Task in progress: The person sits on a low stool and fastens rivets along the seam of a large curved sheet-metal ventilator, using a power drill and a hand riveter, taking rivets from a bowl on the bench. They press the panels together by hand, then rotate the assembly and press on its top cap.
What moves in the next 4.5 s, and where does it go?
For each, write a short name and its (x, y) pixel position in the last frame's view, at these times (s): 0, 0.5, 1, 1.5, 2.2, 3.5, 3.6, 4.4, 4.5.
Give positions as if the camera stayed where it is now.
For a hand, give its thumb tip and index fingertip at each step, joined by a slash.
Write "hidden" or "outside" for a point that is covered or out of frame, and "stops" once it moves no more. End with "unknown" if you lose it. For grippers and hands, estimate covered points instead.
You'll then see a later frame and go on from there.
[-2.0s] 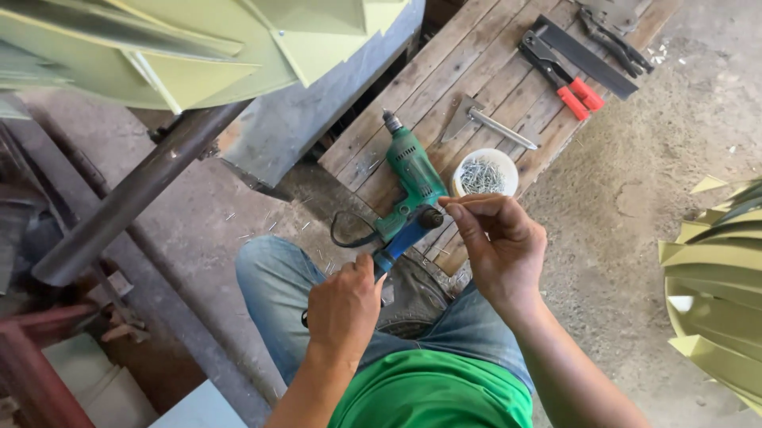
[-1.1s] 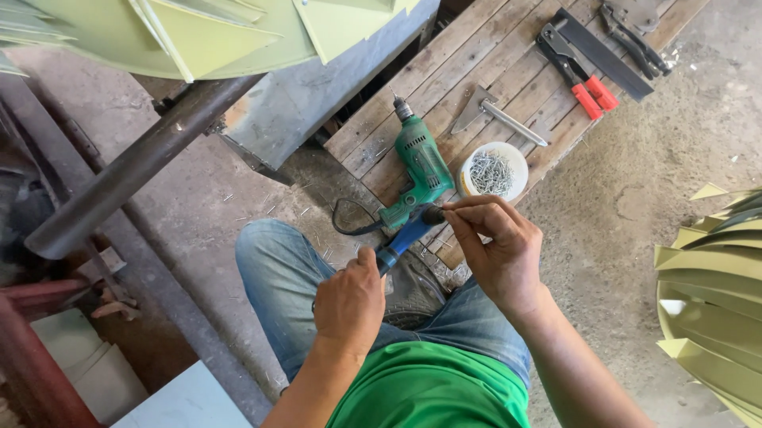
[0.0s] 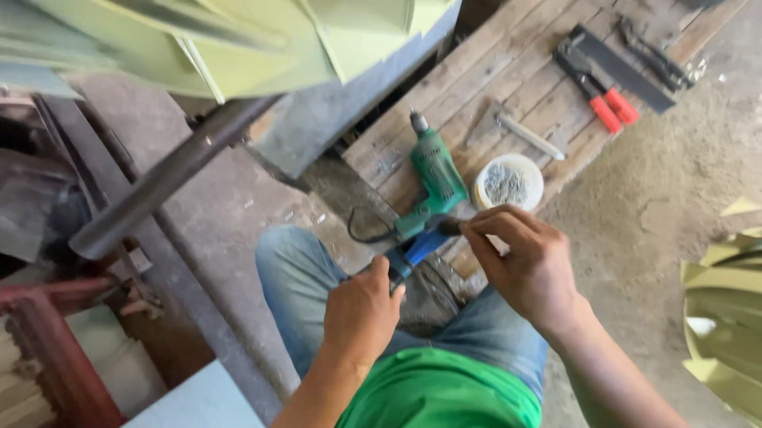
blue hand riveter: (417, 251) (404, 247) (416, 250) (517, 208) (442, 248) stops
large pale green sheet-metal ventilator: (226, 42) (226, 42) (226, 42) (226, 42) outside outside outside outside outside
small silver rivet: (462, 224) (439, 208) (419, 195) (477, 162) hidden (451, 166) (451, 166) hidden hidden
left hand: (403, 289)/(383, 273) (399, 283)/(374, 275) (415, 297)/(383, 292) (512, 237)/(489, 221) (132, 27)/outside (54, 58)/outside (88, 53)/outside (360, 92)/(361, 79) (361, 91)/(360, 82)
right hand: (466, 229)/(473, 228) (438, 232)/(453, 193) (411, 298)/(410, 252) (524, 227)/(537, 208) (452, 35)/(414, 53) (277, 72)/(318, 0) (285, 84)/(312, 23) (376, 74)/(393, 39) (372, 77)/(397, 39)

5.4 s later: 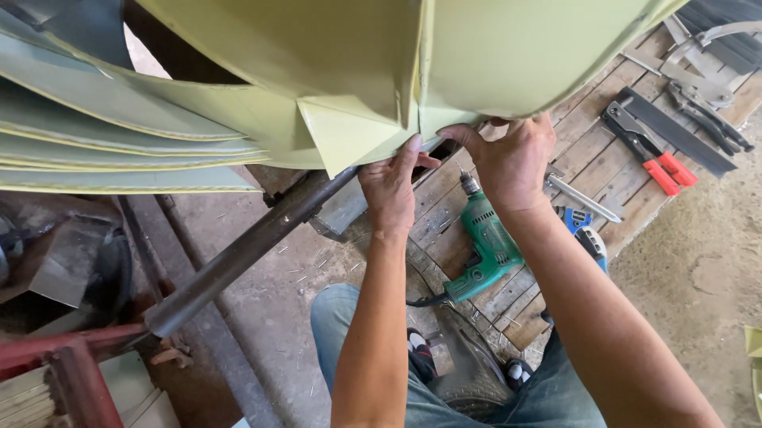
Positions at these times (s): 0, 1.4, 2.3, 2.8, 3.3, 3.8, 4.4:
green power drill: (489, 234) (489, 234) (489, 234) (489, 234) (493, 235) (502, 236) (536, 304)
large pale green sheet-metal ventilator: (327, 77) (339, 78) (337, 78) (332, 80) (303, 77) (314, 60) (320, 60)
left hand: (415, 140)/(419, 133) (421, 138)/(422, 138) (427, 140)/(425, 135) (435, 134)/(413, 114) (426, 137)/(417, 132) (436, 140)/(428, 138) (443, 143)/(429, 124)
right hand: (442, 131)/(478, 109) (447, 133)/(489, 103) (450, 136)/(489, 104) (451, 139)/(493, 108) (470, 262)/(494, 263) (499, 257)/(502, 244) (518, 356)/(574, 291)

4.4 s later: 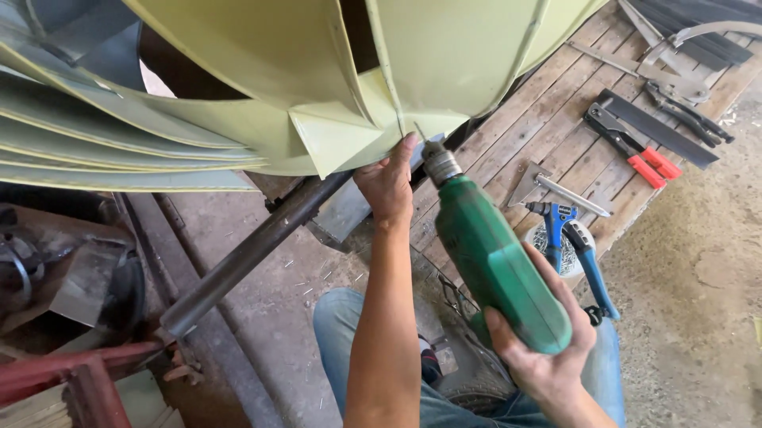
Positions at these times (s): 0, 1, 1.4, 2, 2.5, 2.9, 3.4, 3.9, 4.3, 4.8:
blue hand riveter: (566, 245) (566, 245) (566, 245) (566, 245) (566, 245) (566, 245) (552, 248) (519, 222) (430, 178) (416, 176)
green power drill: (500, 264) (446, 253) (453, 247) (442, 258) (464, 238) (464, 224) (465, 243) stops
large pale green sheet-metal ventilator: (298, 83) (294, 88) (287, 85) (293, 80) (277, 90) (294, 85) (334, 83) (278, 81) (277, 78) (275, 90)
small silver rivet: (522, 204) (522, 204) (522, 204) (522, 204) (522, 204) (522, 204) (521, 205) (460, 182) (385, 129) (367, 127)
left hand: (408, 138)/(394, 124) (397, 139)/(398, 136) (390, 143)/(394, 147) (395, 143)/(393, 135) (387, 143)/(385, 140) (385, 145)/(380, 142) (401, 137)/(396, 135) (400, 135)/(394, 131) stops
right hand: (491, 314)/(534, 249) (436, 306)/(478, 243) (447, 302)/(487, 228) (431, 308)/(471, 242) (478, 240)/(461, 233) (485, 230)/(464, 229) (530, 241)/(572, 233) (480, 217)/(516, 184) (415, 172)/(459, 156) (420, 172)/(461, 145)

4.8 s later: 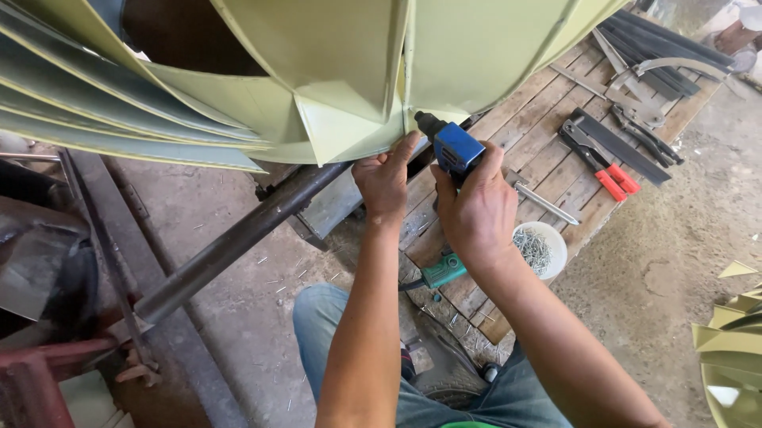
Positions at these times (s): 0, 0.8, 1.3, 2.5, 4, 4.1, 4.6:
blue hand riveter: (458, 160) (430, 127) (427, 132) (477, 153) (481, 280) (479, 284) (488, 282)
large pale green sheet-metal ventilator: (304, 74) (304, 77) (317, 67) (301, 96) stops
left hand: (411, 136)/(407, 127) (402, 138)/(401, 146) (410, 124)/(409, 133) (473, 124)/(462, 135) (462, 294)/(447, 287) (462, 297)/(441, 301) (473, 293)/(451, 301)
right hand: (436, 169)/(479, 146) (445, 147)/(478, 135) (442, 154)/(466, 140) (448, 213)/(466, 154) (524, 295)/(514, 276) (545, 245)/(547, 241) (539, 231)/(541, 226)

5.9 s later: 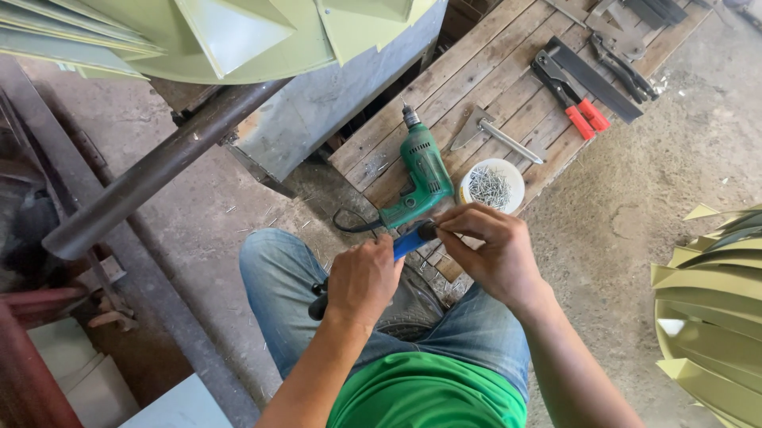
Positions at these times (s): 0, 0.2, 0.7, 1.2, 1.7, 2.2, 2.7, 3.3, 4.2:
blue hand riveter: (399, 247) (402, 247) (462, 210) (500, 199) (473, 158) stops
large pale green sheet-metal ventilator: (220, 36) (220, 36) (220, 36) (220, 36) (208, 11) outside (232, 28) outside (236, 30)
left hand: (402, 249)/(386, 253) (410, 251)/(389, 253) (464, 233)/(452, 224) (343, 194)/(338, 186) (250, 70)/outside (206, 29)/outside (268, 58)/(205, 59) (344, 87)/(349, 69) (317, 77)/(315, 68)
right hand: (441, 236)/(442, 229) (442, 243)/(440, 212) (462, 244)/(474, 215) (513, 217)/(528, 200) (415, 53)/(379, 45) (411, 28)/(381, 18) (414, 18)/(394, 10) (351, 89)/(368, 42) (330, 62)/(376, 29)

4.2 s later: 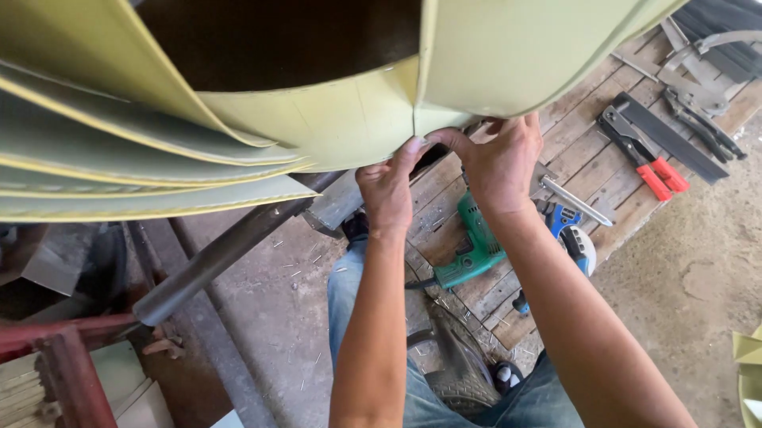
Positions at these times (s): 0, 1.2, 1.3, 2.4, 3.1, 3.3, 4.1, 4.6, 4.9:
large pale green sheet-metal ventilator: (321, 83) (319, 86) (327, 89) (328, 93) (335, 94) (331, 92) (323, 94) (304, 95) (292, 87)
left hand: (413, 144)/(410, 135) (432, 132)/(414, 118) (435, 133)/(414, 118) (426, 137)/(420, 132) (437, 138)/(432, 136) (435, 137)/(433, 141) (435, 132)/(425, 125) (422, 135)/(412, 128) (423, 143)/(410, 133)
right hand: (431, 133)/(480, 106) (449, 118)/(476, 98) (457, 119)/(471, 105) (454, 115)/(488, 98) (458, 119)/(494, 103) (455, 120)/(502, 100) (449, 131)/(504, 94) (461, 260)/(466, 273) (461, 241)/(480, 234)

